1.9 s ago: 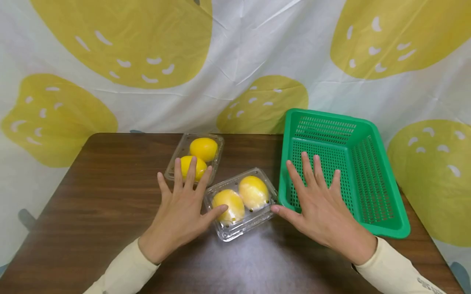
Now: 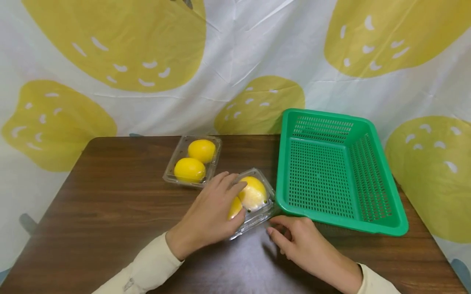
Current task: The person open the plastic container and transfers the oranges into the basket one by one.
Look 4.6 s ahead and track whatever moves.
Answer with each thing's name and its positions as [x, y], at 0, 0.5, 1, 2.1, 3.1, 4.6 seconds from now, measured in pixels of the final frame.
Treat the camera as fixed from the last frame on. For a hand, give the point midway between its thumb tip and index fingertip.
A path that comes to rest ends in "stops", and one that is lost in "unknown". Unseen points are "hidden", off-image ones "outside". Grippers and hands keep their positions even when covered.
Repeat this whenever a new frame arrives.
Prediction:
clear plastic clamshell container: [240, 204] [239, 204] [238, 203] [237, 205] [233, 213] [229, 217]
left hand: [247, 193] [256, 198] [264, 198] [267, 202] [264, 215] [258, 221]
right hand: [266, 221] [269, 217] [273, 214] [272, 212] [265, 217] [261, 227]

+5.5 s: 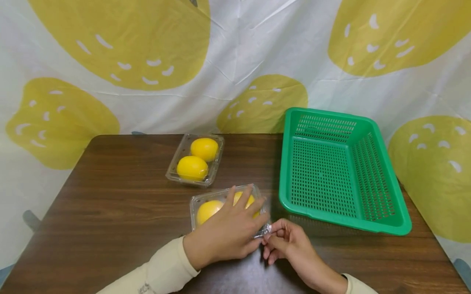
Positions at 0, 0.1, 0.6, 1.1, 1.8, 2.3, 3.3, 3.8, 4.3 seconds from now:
left hand: [265, 224] [265, 225] [265, 227] [267, 230] [266, 231] [265, 227] [263, 220] [255, 218] [247, 221]

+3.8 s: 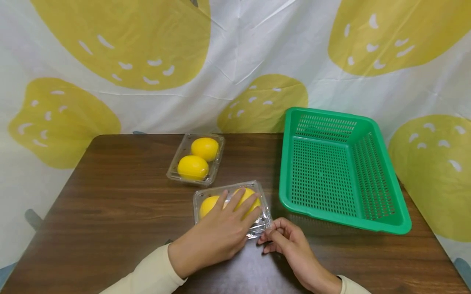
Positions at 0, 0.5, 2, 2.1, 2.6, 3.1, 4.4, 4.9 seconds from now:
left hand: [256, 217] [247, 220] [221, 223] [220, 223] [220, 223] [221, 222] [218, 216] [218, 216]
right hand: [266, 227] [267, 226] [269, 223] [269, 222] [270, 220] [259, 225] [234, 233] [229, 232]

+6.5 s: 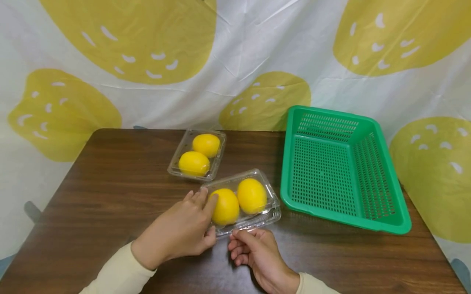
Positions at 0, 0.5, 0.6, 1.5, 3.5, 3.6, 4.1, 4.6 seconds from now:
left hand: [219, 207] [216, 192] [215, 189] [209, 184] [213, 193] [213, 194] [215, 201] [219, 208]

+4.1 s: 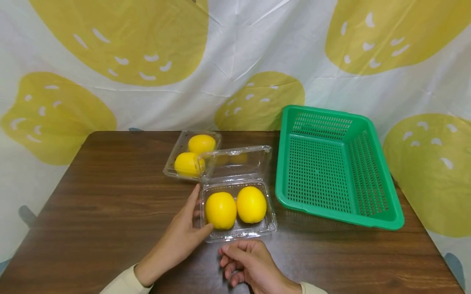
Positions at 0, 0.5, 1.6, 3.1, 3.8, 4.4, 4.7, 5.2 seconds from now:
yellow-orange citrus fruit: [221, 210] [221, 210] [221, 210] [220, 209] [221, 207] [220, 207] [219, 204] [234, 199]
left hand: [211, 201] [215, 208] stops
right hand: [223, 246] [223, 250] [234, 212] [222, 208] [223, 207] [222, 206] [223, 203] [238, 199]

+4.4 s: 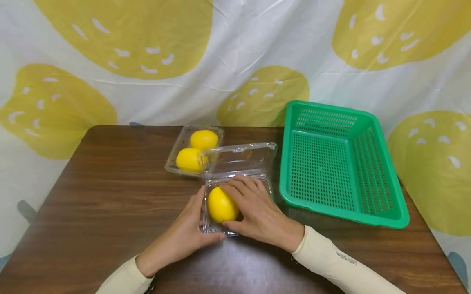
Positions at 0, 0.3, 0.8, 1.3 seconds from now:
yellow-orange citrus fruit: [223, 204] [223, 202] [239, 197] [266, 193]
right hand: [225, 203] [226, 200] [242, 196] [267, 194]

